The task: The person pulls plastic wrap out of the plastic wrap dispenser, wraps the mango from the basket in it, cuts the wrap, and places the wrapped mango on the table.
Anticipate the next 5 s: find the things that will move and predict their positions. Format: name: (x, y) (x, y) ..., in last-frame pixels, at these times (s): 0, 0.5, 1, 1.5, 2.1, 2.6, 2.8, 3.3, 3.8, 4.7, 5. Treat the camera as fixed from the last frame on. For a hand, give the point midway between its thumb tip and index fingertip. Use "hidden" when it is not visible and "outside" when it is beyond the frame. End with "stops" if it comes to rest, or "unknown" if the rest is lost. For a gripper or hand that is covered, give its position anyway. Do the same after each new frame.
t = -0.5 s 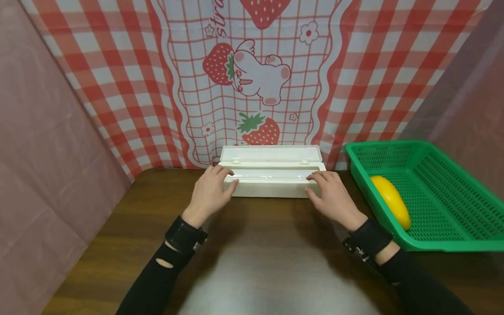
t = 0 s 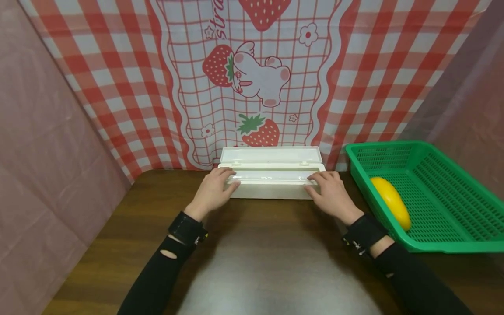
left hand: (243, 177) (243, 177) (240, 175) (239, 172) (238, 171) (237, 170) (237, 170) (238, 171) (237, 170) (234, 167) (233, 166)
right hand: (310, 183) (311, 180) (312, 178) (315, 173) (316, 172) (317, 171) (316, 171) (317, 172) (317, 169) (318, 166) (319, 165)

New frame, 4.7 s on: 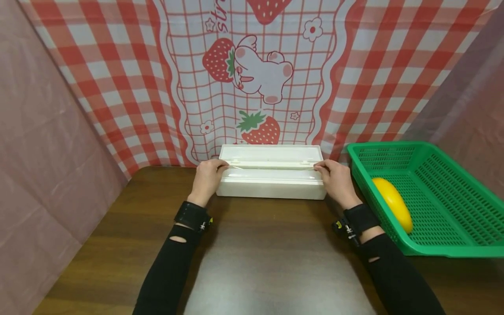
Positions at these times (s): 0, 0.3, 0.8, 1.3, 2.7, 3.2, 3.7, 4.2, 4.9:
clear plastic wrap: (272, 171) (272, 171) (272, 169) (272, 169) (272, 164) (272, 163) stops
left hand: (233, 166) (233, 164) (232, 162) (231, 159) (228, 152) (226, 149) (224, 147) (223, 145) (222, 143)
right hand: (320, 166) (320, 165) (322, 162) (323, 161) (330, 154) (332, 152) (333, 150) (336, 147) (339, 146)

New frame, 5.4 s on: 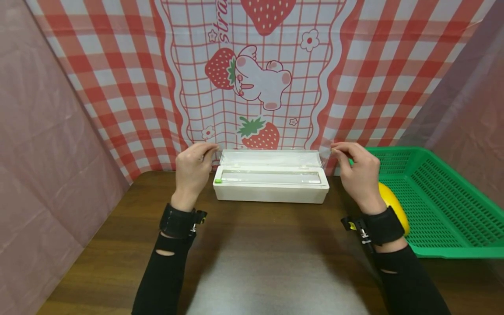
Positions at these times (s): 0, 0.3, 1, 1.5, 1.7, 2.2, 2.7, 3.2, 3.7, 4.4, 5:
clear plastic wrap: (272, 162) (273, 162) (273, 161) (274, 162) (273, 164) (273, 168) (273, 173) (273, 184) (272, 201) (271, 215) (271, 218)
left hand: (222, 147) (222, 146) (221, 145) (221, 145) (221, 144) (220, 153) (218, 162) (216, 187) (217, 218) (224, 240) (226, 246)
right hand: (337, 149) (338, 148) (341, 146) (344, 149) (343, 151) (344, 158) (345, 162) (343, 178) (337, 205) (323, 232) (323, 246)

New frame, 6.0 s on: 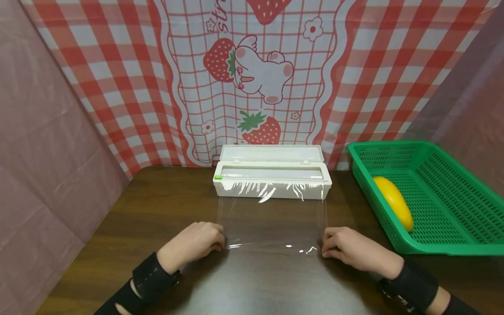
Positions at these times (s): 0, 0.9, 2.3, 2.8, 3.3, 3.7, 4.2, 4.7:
right hand: (327, 255) (325, 255) (370, 193) (389, 178) (385, 184) stops

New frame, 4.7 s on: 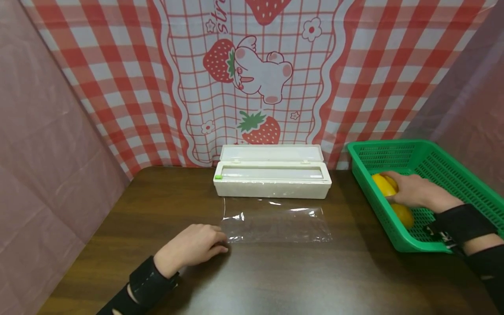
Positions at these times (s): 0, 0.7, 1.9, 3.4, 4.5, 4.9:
yellow mango: (393, 200) (395, 177) (310, 176) (268, 213) (269, 219) (269, 219)
right hand: (385, 187) (389, 166) (310, 180) (269, 217) (267, 227) (266, 228)

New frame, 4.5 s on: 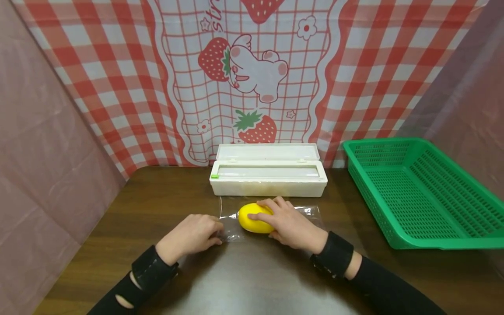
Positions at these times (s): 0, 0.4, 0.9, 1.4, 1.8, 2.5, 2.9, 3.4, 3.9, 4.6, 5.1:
clear plastic wrap: (269, 219) (269, 218) (269, 217) (271, 215) (272, 213) (274, 211) stops
left hand: (227, 239) (225, 240) (228, 234) (235, 224) (244, 212) (257, 205) (260, 205) (264, 206) stops
right hand: (263, 226) (263, 227) (263, 227) (263, 227) (262, 227) (263, 227) (264, 228) (263, 225) (269, 223) (298, 226) (320, 235)

